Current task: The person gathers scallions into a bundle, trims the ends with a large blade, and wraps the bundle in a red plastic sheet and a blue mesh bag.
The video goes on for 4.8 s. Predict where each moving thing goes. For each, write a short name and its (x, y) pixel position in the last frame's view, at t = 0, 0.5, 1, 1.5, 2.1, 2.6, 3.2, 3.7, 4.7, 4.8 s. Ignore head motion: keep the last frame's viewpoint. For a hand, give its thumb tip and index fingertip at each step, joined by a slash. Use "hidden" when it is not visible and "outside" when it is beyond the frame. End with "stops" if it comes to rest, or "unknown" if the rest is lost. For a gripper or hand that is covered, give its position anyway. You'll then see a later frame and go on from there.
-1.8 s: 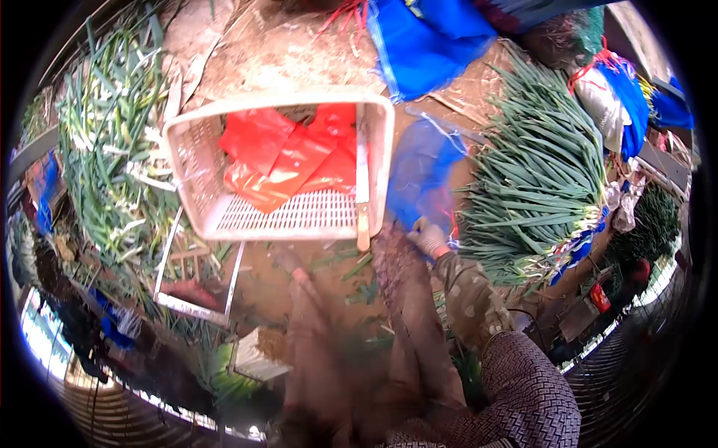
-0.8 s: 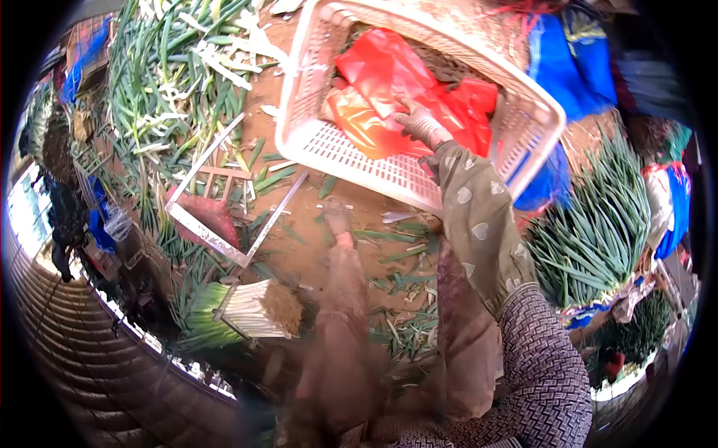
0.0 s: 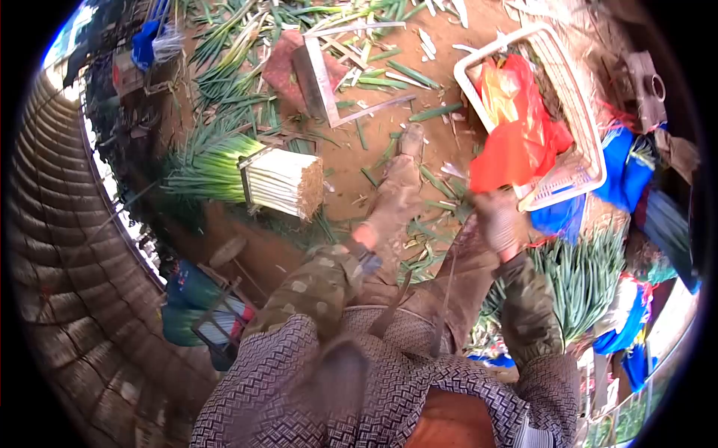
red plastic sheet: (510, 155) (387, 240) (362, 279) (293, 317) (232, 310) (235, 321) (232, 325) (252, 323) stops
left hand: (421, 209)/(422, 195) (369, 292)/(358, 243) (347, 280)/(350, 267) (249, 332)/(266, 327) (206, 323)/(201, 298) (231, 343)/(229, 337) (236, 345)/(238, 336) (242, 336)/(243, 328) (234, 350)/(238, 339) (234, 351)/(240, 338)
right hand: (482, 208)/(472, 193) (397, 301)/(384, 290) (381, 342)/(369, 335) (320, 326)/(322, 323) (245, 350)/(255, 343) (260, 347)/(263, 349) (229, 341)/(233, 343) (242, 328)/(250, 325) (241, 309)/(257, 306) (249, 308)/(264, 308)

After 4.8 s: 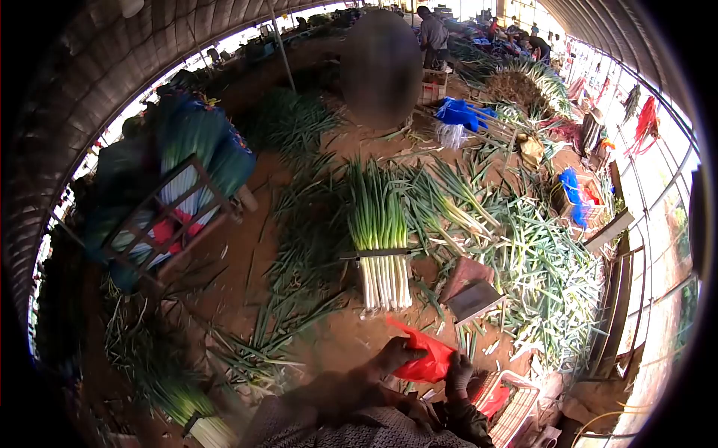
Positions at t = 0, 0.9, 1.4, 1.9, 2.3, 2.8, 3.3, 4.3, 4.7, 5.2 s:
red plastic sheet: (426, 355) (399, 339) (417, 345) (391, 331) (373, 326) (349, 328) (353, 291) (383, 301) (369, 357) (331, 370)
red plastic sheet: hidden hidden hidden (459, 331) (475, 334) (508, 361) (492, 368) (469, 382) (461, 380) (471, 392)
left hand: (425, 353)/(423, 350) (427, 344)/(429, 342) (412, 344)/(411, 350) (380, 333)/(382, 337) (356, 316)/(359, 315) (324, 320)/(325, 316) (329, 284)/(335, 277) (378, 327)/(377, 326) (365, 342)/(363, 346) (348, 377)/(345, 377)
right hand: (456, 351)/(451, 360) (425, 356)/(421, 357) (445, 353)/(441, 353) (473, 352)/(467, 354) (488, 355)/(480, 355) (524, 364)/(520, 364) (508, 368)/(506, 365) (494, 377)/(487, 376) (486, 375)/(481, 377) (489, 390)/(485, 391)

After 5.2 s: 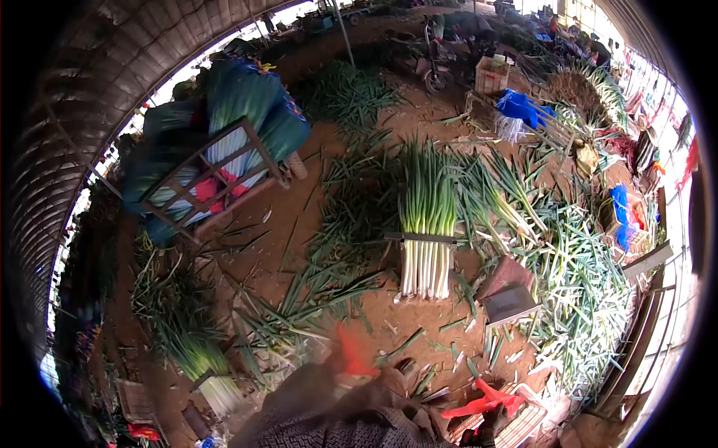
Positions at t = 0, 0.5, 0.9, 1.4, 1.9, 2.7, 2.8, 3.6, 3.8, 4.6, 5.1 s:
red plastic sheet: (355, 352) (397, 361) (428, 356) (459, 309) (490, 419) (497, 392) (500, 382) (426, 353) (419, 345) (427, 352) (424, 348)
red plastic sheet: (487, 401) (496, 426) (501, 438) (506, 445) (512, 436) (531, 415) (531, 415) hidden hidden hidden hidden
left hand: (370, 362)/(367, 362) (402, 363)/(396, 359) (414, 369)/(411, 362) (454, 320)/(453, 314) (489, 412)/(485, 409) (504, 399)/(505, 394) (500, 396)/(500, 390) (415, 344)/(416, 337) (405, 337)/(407, 332) (433, 330)/(433, 332) (413, 333)/(412, 335)
right hand: (504, 402)/(500, 402) (512, 422)/(510, 422) (512, 437)/(509, 435) (505, 446)/outside (511, 435)/(509, 437) (500, 405)/(493, 400) (500, 400)/(499, 392) (461, 353)/(458, 350) (456, 335)/(456, 332) (430, 317)/(434, 307) (440, 326)/(441, 320)

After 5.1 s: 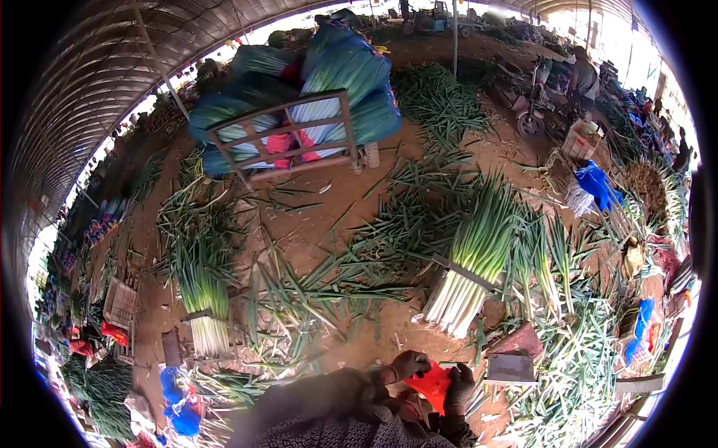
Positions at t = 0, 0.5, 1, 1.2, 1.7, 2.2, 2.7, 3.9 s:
red plastic sheet: (432, 384) (457, 375) (430, 375) (440, 381) (442, 410) (424, 406) (433, 400) (429, 396)
left hand: (430, 367)/(428, 369) (395, 329)/(393, 330) (427, 353)/(422, 347) (433, 361)/(436, 353) (436, 394)/(461, 368) (420, 377)/(420, 373) (395, 375)/(395, 367) (423, 388)/(426, 380)
right hand: (454, 370)/(458, 365) (479, 365)/(486, 359) (451, 370)/(457, 360) (455, 375)/(462, 363) (441, 390)/(446, 374) (440, 396)/(444, 392) (450, 391)/(456, 393) (444, 384)/(456, 384)

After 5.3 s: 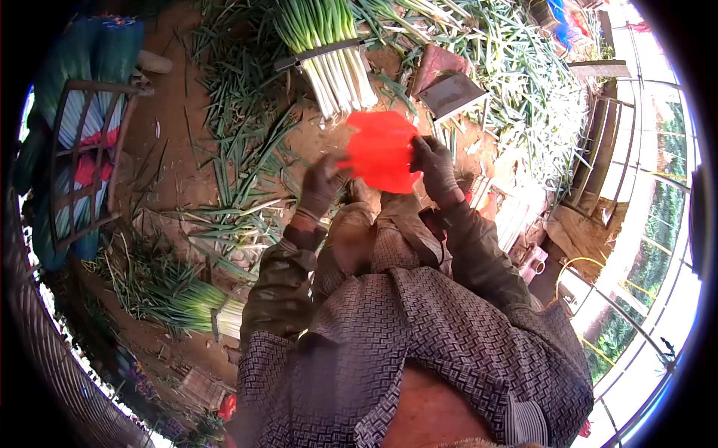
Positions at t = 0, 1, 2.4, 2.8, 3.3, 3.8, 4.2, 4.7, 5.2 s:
red plastic sheet: (381, 151) (375, 178) (409, 212) (388, 162) (350, 159) (344, 139) (311, 146) (324, 172) (357, 178)
left hand: (354, 173)/(342, 151) (360, 221)/(362, 196) (381, 272)/(386, 268) (333, 207)/(331, 204) (311, 156)/(310, 141) (316, 176)/(308, 150) (253, 184)/(224, 160) (264, 193)/(261, 179) (336, 237)/(335, 226)
right hand: (416, 139)/(409, 144) (417, 166)/(413, 168) (422, 189)/(426, 183) (413, 164)/(442, 109) (407, 167)/(420, 142) (417, 120)/(432, 95) (389, 123)/(410, 81) (388, 128)/(378, 119) (398, 104)/(388, 102)

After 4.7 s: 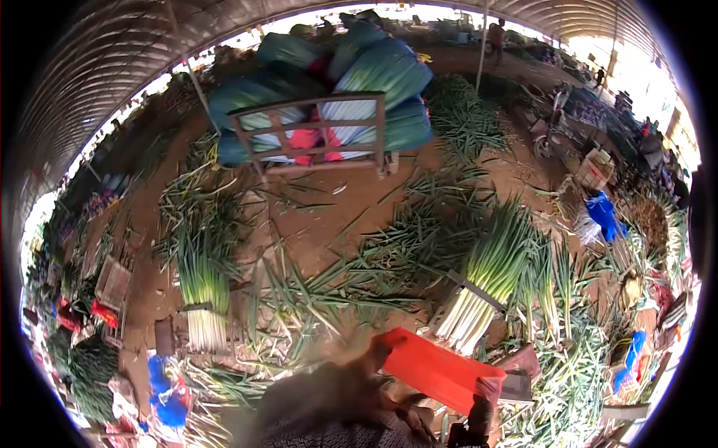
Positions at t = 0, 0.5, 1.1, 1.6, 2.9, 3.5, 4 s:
red plastic sheet: (440, 371) (444, 389) (397, 374) (437, 397) (482, 397) (474, 371) (484, 363)
left hand: (400, 343)/(405, 334) (393, 404)/(398, 399) (373, 350)/(377, 342) (414, 402)/(417, 399) (452, 401)/(456, 394) (462, 345)/(468, 337) (490, 333)/(497, 333)
right hand: (491, 380)/(489, 372) (505, 373)/(500, 367) (408, 424)/(412, 414) (477, 394)/(484, 396) (491, 414)/(508, 407) (481, 408)/(490, 395) (481, 400)/(492, 392)

